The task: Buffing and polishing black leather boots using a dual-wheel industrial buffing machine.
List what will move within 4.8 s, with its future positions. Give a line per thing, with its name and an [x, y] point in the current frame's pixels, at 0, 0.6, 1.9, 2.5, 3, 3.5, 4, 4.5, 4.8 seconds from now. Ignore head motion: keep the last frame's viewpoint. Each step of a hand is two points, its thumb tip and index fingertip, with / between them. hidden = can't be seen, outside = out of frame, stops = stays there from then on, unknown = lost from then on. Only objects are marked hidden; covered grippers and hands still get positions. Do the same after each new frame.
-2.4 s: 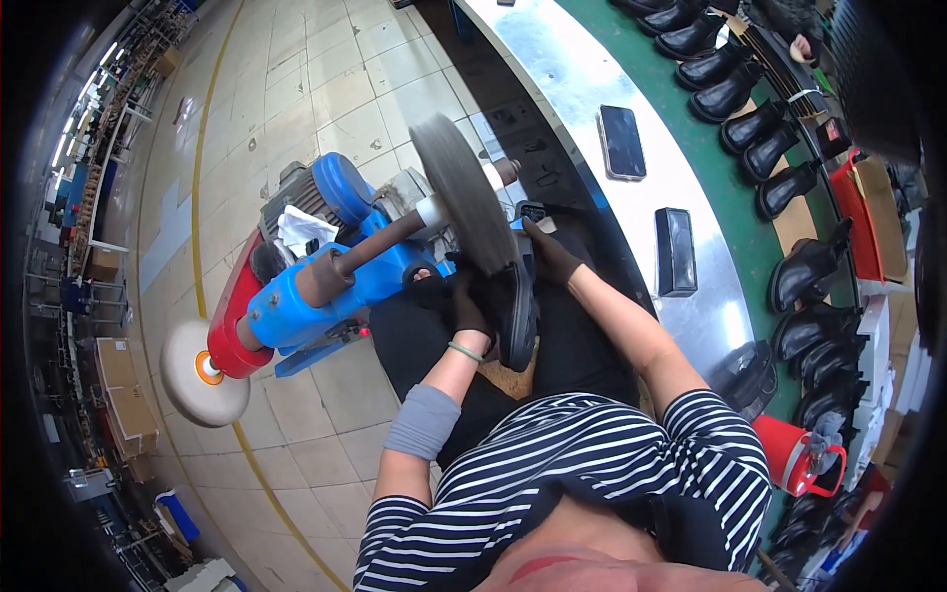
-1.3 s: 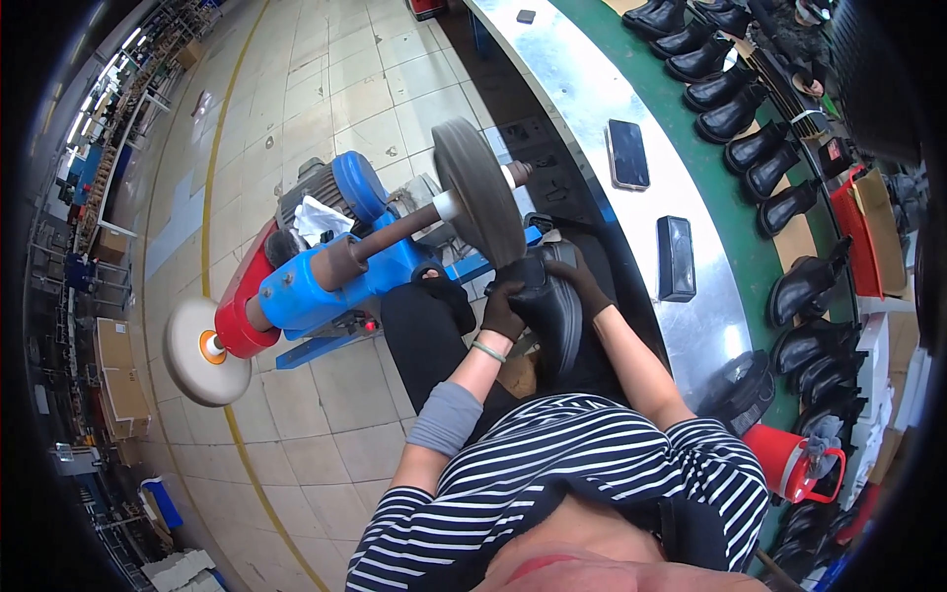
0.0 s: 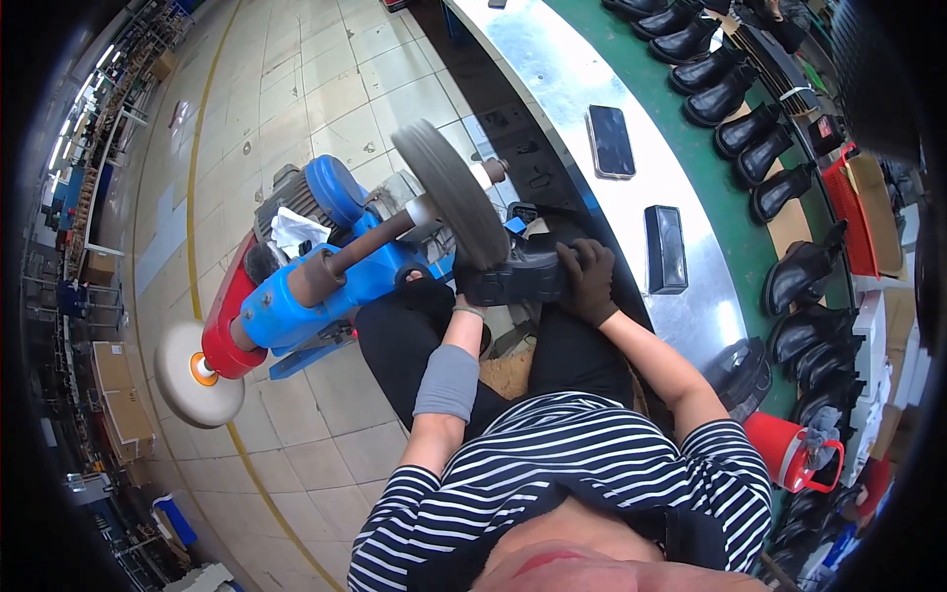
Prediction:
black leather ankle boot: [518, 277] [488, 286] [782, 222] [790, 230] stops
black leather ankle boot: [780, 192] [780, 192] [780, 192] [798, 183] [757, 209] [495, 284] [503, 284] [505, 291] [489, 296]
left hand: [472, 243]/[477, 228] [428, 264]/[441, 250] [527, 289]/[529, 286] [526, 286]/[527, 285] [517, 273]/[525, 266] [465, 259]/[476, 252] [459, 263]/[482, 255] [464, 275]/[496, 270] [441, 261]/[480, 254]
right hand: [559, 279]/[559, 246] [535, 277]/[527, 248] [766, 245]/[761, 231] [775, 196]/[769, 198] [748, 227]/[747, 213] [504, 215]/[480, 218] [555, 195]/[497, 209] [534, 215]/[495, 214] [508, 197]/[469, 211]

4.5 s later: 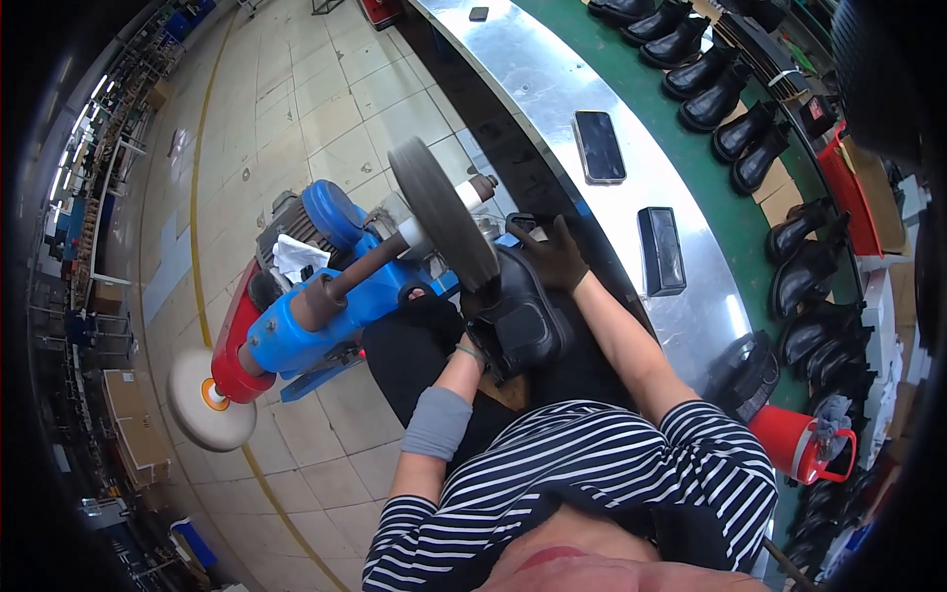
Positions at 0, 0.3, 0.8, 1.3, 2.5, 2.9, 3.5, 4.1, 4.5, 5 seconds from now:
black leather ankle boot: [513, 311] [497, 316] [507, 322] [520, 301] [523, 334] [535, 336] [478, 322] [494, 317] [513, 321] [528, 314]
left hand: [473, 295]/[505, 288] [450, 282]/[488, 274] [476, 279]/[500, 279] [460, 253]/[471, 239] [467, 272]/[484, 257] [482, 317]/[511, 313] [487, 313]/[491, 290] [453, 294]/[467, 283] [474, 312]/[485, 303] [491, 288]/[501, 280]
right hand: [540, 234]/[501, 234] [513, 216]/[475, 231] [538, 333]/[533, 284] [528, 293]/[508, 294] [553, 380]/[530, 319] [581, 314]/[572, 286] [497, 272]/[485, 265] [488, 223]/[469, 239] [491, 226]/[468, 239] [523, 267]/[533, 240]

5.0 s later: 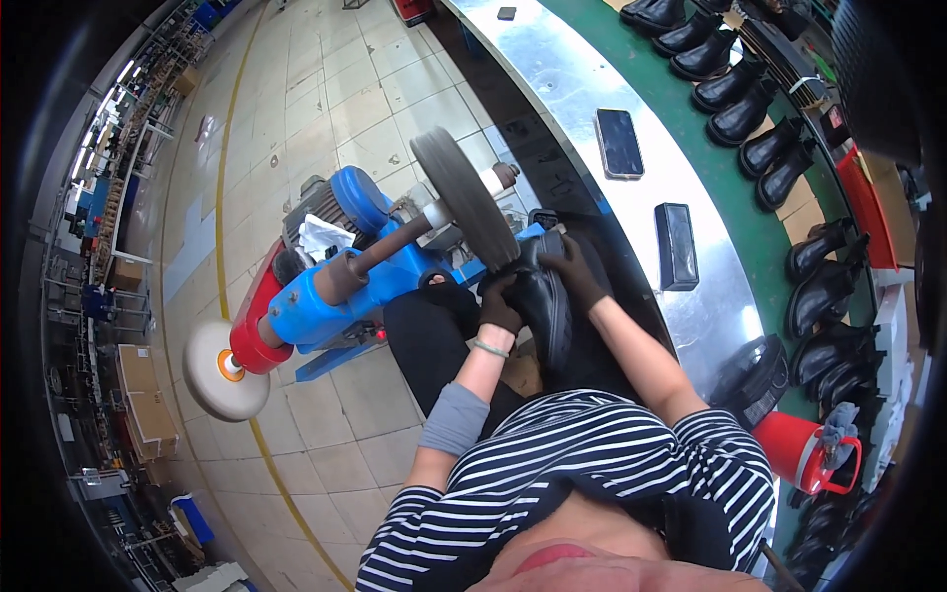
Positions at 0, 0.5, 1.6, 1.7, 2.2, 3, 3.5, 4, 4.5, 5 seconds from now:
black leather ankle boot: [545, 299] [514, 287] [522, 293] [536, 290] [798, 194] [809, 224] stops
black leather ankle boot: [784, 175] [784, 175] [784, 175] [784, 175] [784, 175] [809, 181] [690, 220] [581, 370] [555, 367] [555, 367]
black rectangular polishing wax block: [675, 246] [675, 246] [675, 246] [675, 246] [675, 246] [675, 246] [675, 246] [676, 237] [723, 185] [517, 261]
left hand: [511, 275]/[520, 268] [507, 260]/[524, 247] [490, 282]/[503, 267] [458, 277]/[491, 261] [554, 296]/[571, 286] [532, 288]/[541, 288] [511, 258]/[542, 256] [591, 359]/[602, 328] [559, 299]/[556, 283] [538, 270]/[530, 256]
right hand: [543, 257]/[554, 231] [519, 305]/[520, 255] [562, 284]/[565, 254] [574, 289]/[589, 254] [792, 223]/[772, 188] [802, 190]/[792, 194] [750, 237]/[742, 209] [662, 254]/[704, 220] [719, 181]/[718, 180] [515, 299]/[533, 265]

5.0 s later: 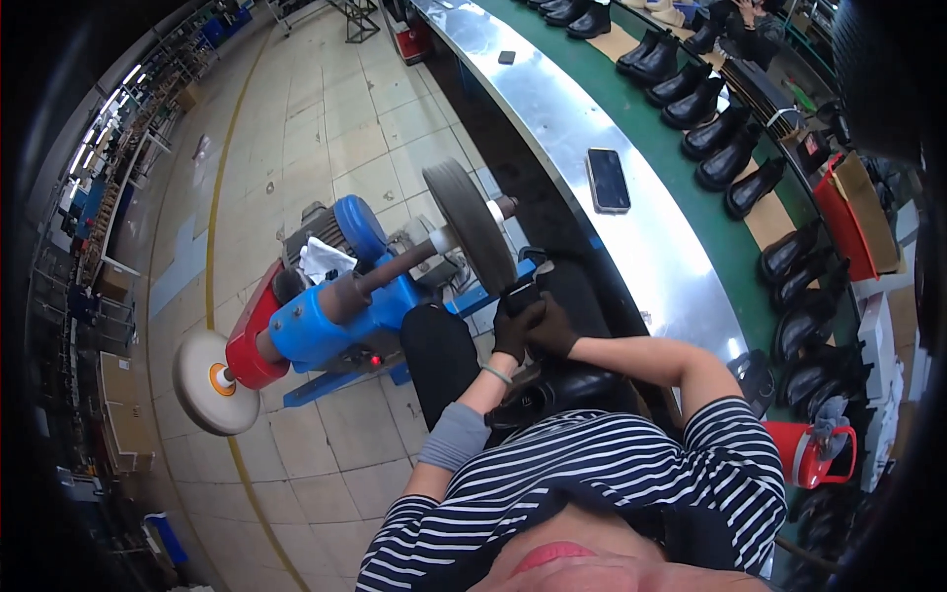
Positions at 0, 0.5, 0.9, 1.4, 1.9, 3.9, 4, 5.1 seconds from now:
black leather ankle boot: [559, 395] [559, 395] [559, 395] [559, 395] [559, 395] [519, 325] stops
black rectangular polishing wax block: [519, 296] [509, 298] [508, 299] [507, 297] [505, 298] [666, 263] stops
left hand: [539, 305]/[530, 292] [522, 300]/[517, 290] [516, 300]/[517, 292] [518, 301]/[515, 291] [517, 300]/[513, 290] [486, 303]/[499, 290] [489, 305]/[501, 293] [483, 296]/[503, 286]
right hand: [517, 332]/[533, 301] [506, 329]/[523, 298] [504, 331]/[518, 293] [504, 332]/[518, 296] [503, 329]/[520, 296] [513, 260]/[486, 275] [522, 258]/[493, 274] [518, 255]/[489, 267]

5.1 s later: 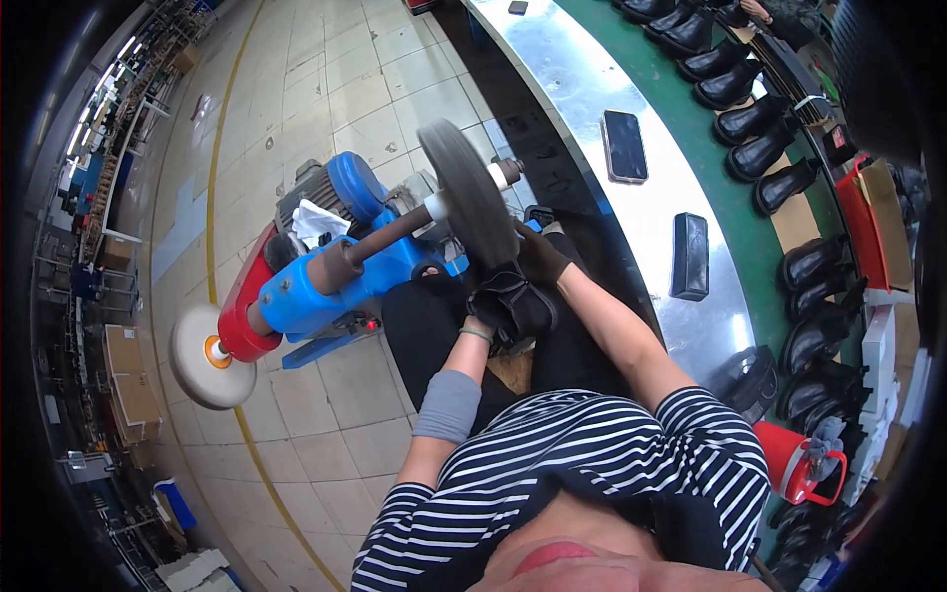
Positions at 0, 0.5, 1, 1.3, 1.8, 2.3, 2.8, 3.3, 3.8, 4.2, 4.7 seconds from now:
black leather ankle boot: [513, 300] [561, 275] [565, 286] [529, 317] [496, 306] [565, 302] [504, 301] [494, 285] [509, 294] [514, 306] [533, 294]
left hand: [480, 266]/[501, 254] [479, 264]/[504, 264] [475, 247]/[509, 235] [473, 255]/[507, 247] [453, 243]/[486, 232] [472, 279]/[507, 271] [467, 259]/[496, 259] [440, 250]/[486, 246] [472, 264]/[487, 254] [476, 291]/[486, 283] [499, 275]/[510, 270]
right hand: [519, 224]/[486, 235] [575, 293]/[559, 280] [583, 319]/[571, 298] [550, 362]/[521, 290] [535, 328]/[500, 280] [624, 320]/[601, 268] [523, 270]/[514, 257] [507, 244]/[498, 243] [513, 202]/[493, 225] [504, 200]/[480, 223] [543, 199]/[518, 207]

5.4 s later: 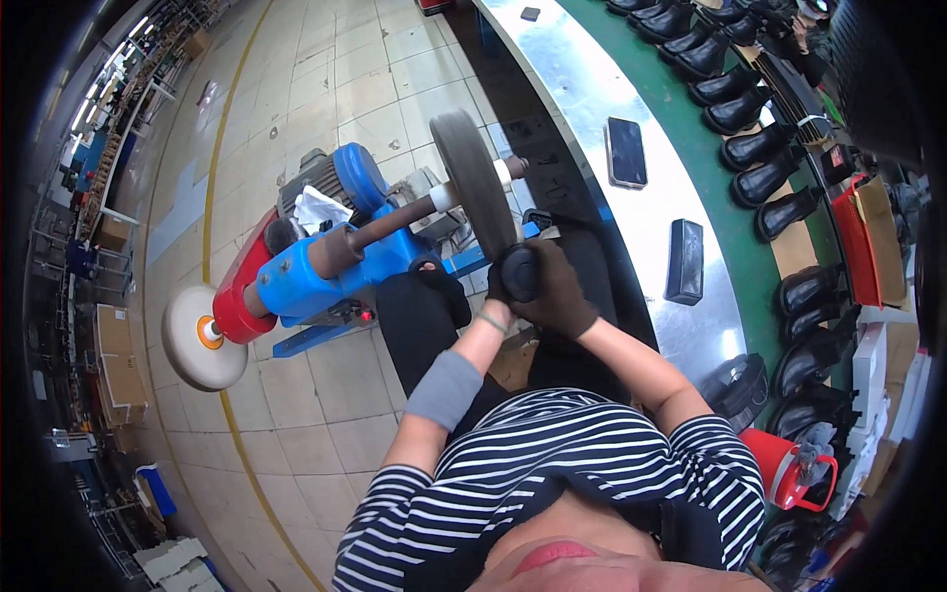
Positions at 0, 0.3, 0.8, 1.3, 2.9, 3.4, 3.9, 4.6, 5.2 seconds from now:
black leather ankle boot: [519, 275] [528, 282] [532, 269] [497, 272] [742, 212] [809, 233] stops
black leather ankle boot: [786, 213] [786, 213] [786, 213] [786, 213] [786, 213] [786, 213] [786, 211] [540, 291] [493, 296]
left hand: [507, 257]/[526, 247] [484, 257]/[507, 254] [482, 245]/[495, 235] [459, 247]/[468, 232] [555, 272]/[580, 231] [514, 272]/[524, 265] [502, 267]/[511, 268] [529, 278]/[524, 268] [437, 249]/[464, 245]
right hand: [514, 298]/[531, 242] [527, 325]/[526, 272] [556, 280]/[562, 248] [531, 279]/[524, 247] [683, 261]/[698, 222] [753, 239]/[755, 236] [778, 225]/[769, 224] [534, 230]/[533, 229] [505, 200]/[468, 218]

